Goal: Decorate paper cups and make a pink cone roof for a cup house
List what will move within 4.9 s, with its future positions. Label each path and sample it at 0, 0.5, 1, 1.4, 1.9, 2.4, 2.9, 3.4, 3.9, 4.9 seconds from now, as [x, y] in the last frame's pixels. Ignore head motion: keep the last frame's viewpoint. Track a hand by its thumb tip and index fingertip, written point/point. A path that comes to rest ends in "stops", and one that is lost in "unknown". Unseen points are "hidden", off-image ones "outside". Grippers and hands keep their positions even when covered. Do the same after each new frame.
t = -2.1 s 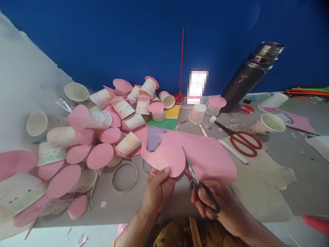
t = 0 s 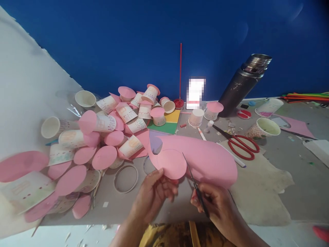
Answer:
black-handled scissors: [195, 185] [198, 192] [199, 194] [200, 194] [201, 196] [201, 199] [201, 200] [200, 199] stops
large pink paper sheet: [207, 159] [202, 164] [196, 155] [195, 154] [195, 155] [194, 155] [191, 153] [189, 153] [187, 153] [187, 156]
pink paper circle: [172, 164] [171, 172] [171, 174] [171, 174] [171, 175] [169, 176] [167, 177] [167, 179] [165, 180] [164, 182]
left hand: [166, 170]/[169, 180] [173, 167]/[166, 149] [176, 168]/[172, 152] [176, 169]/[173, 150] [175, 170]/[173, 151] [175, 170]/[171, 155] [175, 170]/[173, 163] [177, 172]/[172, 169] [176, 173]/[177, 167] [174, 176]/[171, 169]
right hand: [190, 197]/[199, 208] [193, 204]/[199, 214] [199, 206]/[199, 218] [202, 207]/[200, 220] [201, 210]/[200, 222] [201, 213]/[203, 224] [202, 214]/[204, 225] [200, 214]/[201, 224] [199, 214]/[201, 224] [197, 214]/[201, 226]

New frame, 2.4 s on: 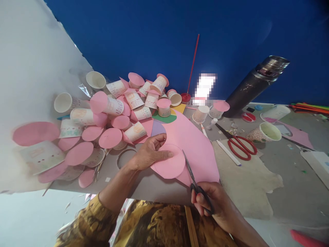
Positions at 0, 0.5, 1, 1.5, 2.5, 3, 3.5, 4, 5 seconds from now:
large pink paper sheet: [195, 146] [193, 144] [190, 143] [189, 143] [188, 146] [189, 146] [190, 148] [191, 150] [192, 160]
pink paper circle: [170, 161] [168, 162] [167, 163] [166, 164] [164, 165] [164, 166] [164, 167] [164, 168] [162, 173]
left hand: [176, 156]/[173, 144] [176, 156]/[174, 151] [178, 158]/[172, 156] [177, 159]/[178, 154] [174, 161]/[172, 155] [175, 164]/[174, 158] unknown
right hand: [195, 195]/[193, 206] [195, 195]/[194, 207] [193, 196]/[192, 206] [192, 195]/[192, 206] [190, 196]/[192, 207] [190, 197]/[191, 208] [190, 197]/[192, 207] [190, 197]/[194, 208] [189, 202]/[199, 210]

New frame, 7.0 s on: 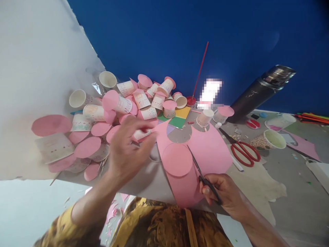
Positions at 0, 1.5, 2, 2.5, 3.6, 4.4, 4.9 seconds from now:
large pink paper sheet: [202, 158] [202, 154] [202, 155] [202, 156] [198, 161] [187, 168] [187, 168]
pink paper circle: [177, 159] [178, 149] [178, 149] [177, 150] [174, 152] stops
left hand: [154, 137]/[152, 135] [180, 143]/[180, 141] [180, 146]/[178, 143] [180, 145]/[179, 143] [179, 148]/[178, 145] [179, 149]/[178, 146] [179, 150]/[176, 149]
right hand: [199, 187]/[204, 196] [197, 179]/[198, 193] [196, 179]/[197, 193] [197, 181]/[199, 197] [197, 185]/[201, 199] [198, 185]/[199, 196] [197, 186]/[200, 196]

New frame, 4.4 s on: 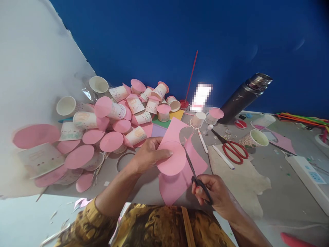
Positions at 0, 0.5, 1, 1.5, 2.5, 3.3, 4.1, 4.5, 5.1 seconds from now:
black-handled scissors: [196, 178] [196, 178] [196, 177] [198, 178] [197, 180] [196, 182] [195, 185] stops
large pink paper sheet: [184, 172] [183, 172] [184, 170] [185, 172] [186, 174] [184, 176] [184, 176] [184, 177] [184, 179]
pink paper circle: [171, 158] [171, 159] [172, 158] [171, 161] [170, 166] [167, 168] [164, 170] [165, 172] [164, 173]
left hand: [175, 154]/[174, 151] [175, 155]/[172, 153] [176, 154]/[173, 152] [176, 158]/[175, 154] [176, 162]/[176, 160] [173, 165]/[175, 162] [170, 167]/[173, 164] [171, 171]/[173, 168] [171, 171]/[172, 168]
right hand: [194, 187]/[195, 197] [193, 188]/[196, 197] [193, 186]/[195, 196] [199, 190]/[196, 197] [197, 189]/[196, 198] [195, 193]/[197, 201] [195, 196]/[196, 204] [193, 199]/[197, 204] [193, 199]/[199, 206]

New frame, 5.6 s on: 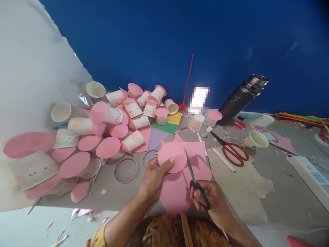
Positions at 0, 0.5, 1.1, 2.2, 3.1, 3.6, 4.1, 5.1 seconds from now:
black-handled scissors: [194, 182] [196, 184] [195, 186] [196, 188] [197, 188] [196, 189] [196, 190] [203, 167]
pink paper circle: [172, 158] [173, 160] [171, 161] [171, 163] [170, 165] [171, 167] [169, 168] [173, 157]
left hand: [176, 160]/[176, 158] [178, 161]/[176, 161] [175, 161]/[174, 161] [175, 164]/[173, 162] [174, 168]/[171, 166] [174, 170]/[171, 168] [173, 170]/[171, 169] [177, 159]/[174, 160]
right hand: [192, 190]/[194, 204] [196, 193]/[195, 207] [196, 195]/[197, 209] [195, 196]/[197, 210] [195, 198]/[198, 210] [194, 200]/[196, 208] [192, 200]/[196, 209] [199, 175]/[199, 182]

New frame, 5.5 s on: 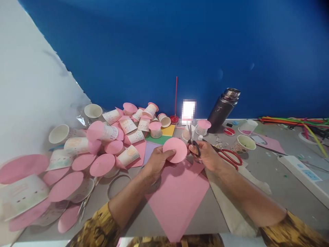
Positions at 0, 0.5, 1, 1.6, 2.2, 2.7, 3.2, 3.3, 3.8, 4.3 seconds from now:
black-handled scissors: [192, 141] [193, 144] [183, 155] [182, 159] [182, 160] [182, 161] [183, 161] [182, 161] [182, 161] [182, 158]
pink paper circle: [175, 150] [180, 151] [167, 156] stops
left hand: [177, 151]/[177, 149] [169, 144]/[172, 152] [170, 150]/[164, 150] [167, 149]/[161, 148] [167, 149]/[159, 149] [167, 150]/[159, 149] [166, 150]/[159, 149] [166, 150]/[159, 150] [166, 150]/[159, 149] [168, 151]/[162, 150]
right hand: [185, 147]/[187, 152] [183, 151]/[190, 154] [184, 156]/[180, 167] [182, 165]/[185, 174] [180, 166]/[187, 173] [178, 169]/[187, 173] [178, 169]/[188, 174] [178, 168]/[189, 174] [178, 169]/[188, 174] [178, 165]/[185, 169]

